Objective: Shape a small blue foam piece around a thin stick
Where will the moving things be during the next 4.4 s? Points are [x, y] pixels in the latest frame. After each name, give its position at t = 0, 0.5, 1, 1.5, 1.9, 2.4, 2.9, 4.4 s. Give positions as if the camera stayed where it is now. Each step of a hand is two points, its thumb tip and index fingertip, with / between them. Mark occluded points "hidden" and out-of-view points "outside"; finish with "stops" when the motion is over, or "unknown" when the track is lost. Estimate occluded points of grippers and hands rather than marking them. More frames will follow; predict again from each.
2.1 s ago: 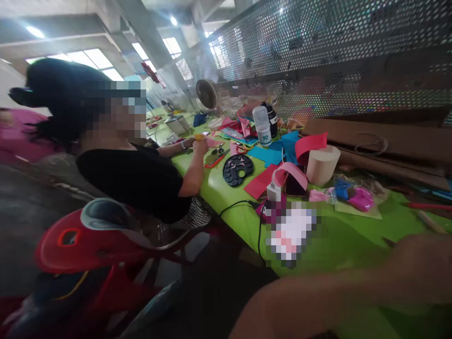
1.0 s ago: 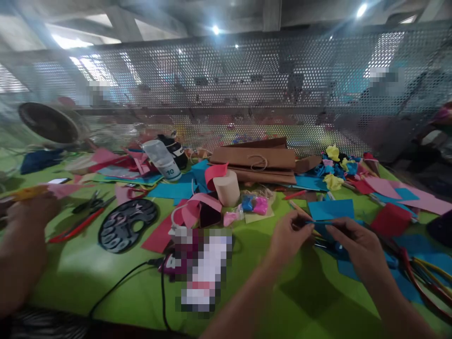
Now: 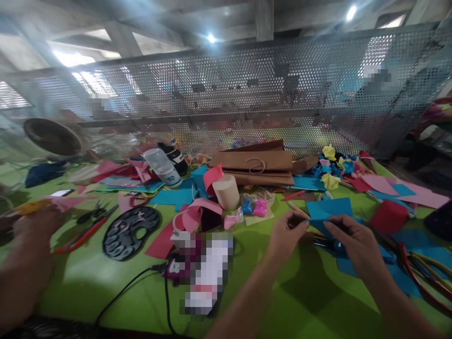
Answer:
small blue foam piece: [317, 225] [317, 226] [317, 225] [316, 228] [315, 228] [318, 224] [327, 220] [312, 225]
left hand: [310, 223]/[307, 223] [308, 223]/[307, 224] [309, 224]/[310, 224] [316, 224]/[310, 226] [311, 223]/[307, 225] [297, 209]/[293, 214] [295, 209]/[289, 213] [307, 223]/[308, 223]
right hand: [324, 222]/[325, 225] [325, 223]/[326, 227] [324, 223]/[326, 228] [321, 224]/[323, 228] [318, 225]/[319, 229] [324, 220]/[325, 224] [332, 215]/[331, 217] [317, 227]/[318, 227]

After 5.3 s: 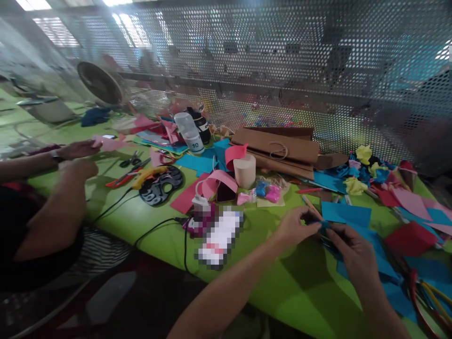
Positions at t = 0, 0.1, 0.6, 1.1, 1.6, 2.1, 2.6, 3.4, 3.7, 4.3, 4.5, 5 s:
right hand: [327, 231]/[326, 231] [327, 232]/[326, 231] [324, 232]/[323, 231] [323, 233]/[322, 233] [331, 229]/[330, 228] [334, 227]/[335, 227] [336, 227]/[336, 227] [327, 231]/[326, 229] [325, 232]/[324, 232] [326, 232]/[324, 231] [328, 231]/[327, 230] [330, 229]/[329, 228]

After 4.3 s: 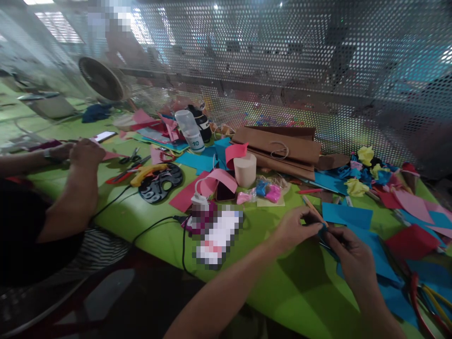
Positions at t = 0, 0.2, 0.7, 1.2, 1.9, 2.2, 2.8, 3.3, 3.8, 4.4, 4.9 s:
small blue foam piece: [323, 231] [324, 229] [327, 226] [327, 225] [327, 226] [325, 223] [324, 220] [324, 218] [326, 223] [317, 211] [325, 221]
left hand: [323, 226]/[321, 225] [321, 225]/[319, 224] [319, 224]/[317, 222] [318, 223]/[315, 221] [320, 223]/[319, 221] [317, 218]/[314, 219] [318, 216]/[312, 216] [317, 214]/[311, 214] [321, 218]/[313, 219] [312, 207]/[306, 209] [323, 220]/[315, 219]
right hand: [326, 234]/[324, 233] [328, 233]/[327, 232] [331, 230]/[330, 230] [333, 230]/[332, 230] [332, 231]/[330, 230] [341, 226]/[337, 225] [354, 228]/[353, 240] [341, 230]/[345, 231] [347, 228]/[346, 220] [342, 232]/[339, 232] [333, 230]/[332, 229]

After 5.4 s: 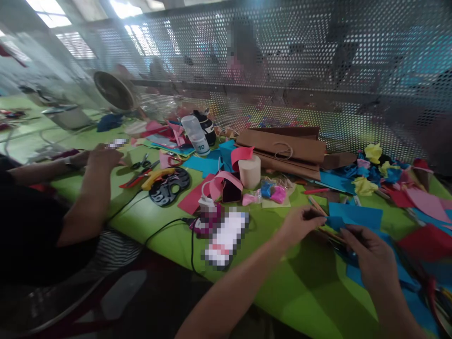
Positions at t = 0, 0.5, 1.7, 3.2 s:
small blue foam piece: [335, 223] [333, 225] [307, 258] [310, 263]
left hand: [330, 221]/[324, 221] [332, 223]/[324, 221] [306, 255]/[307, 251] [307, 257]/[312, 257]
right hand: [341, 230]/[341, 230] [337, 232]/[339, 226] [351, 243]/[346, 240] [323, 276]/[315, 271]

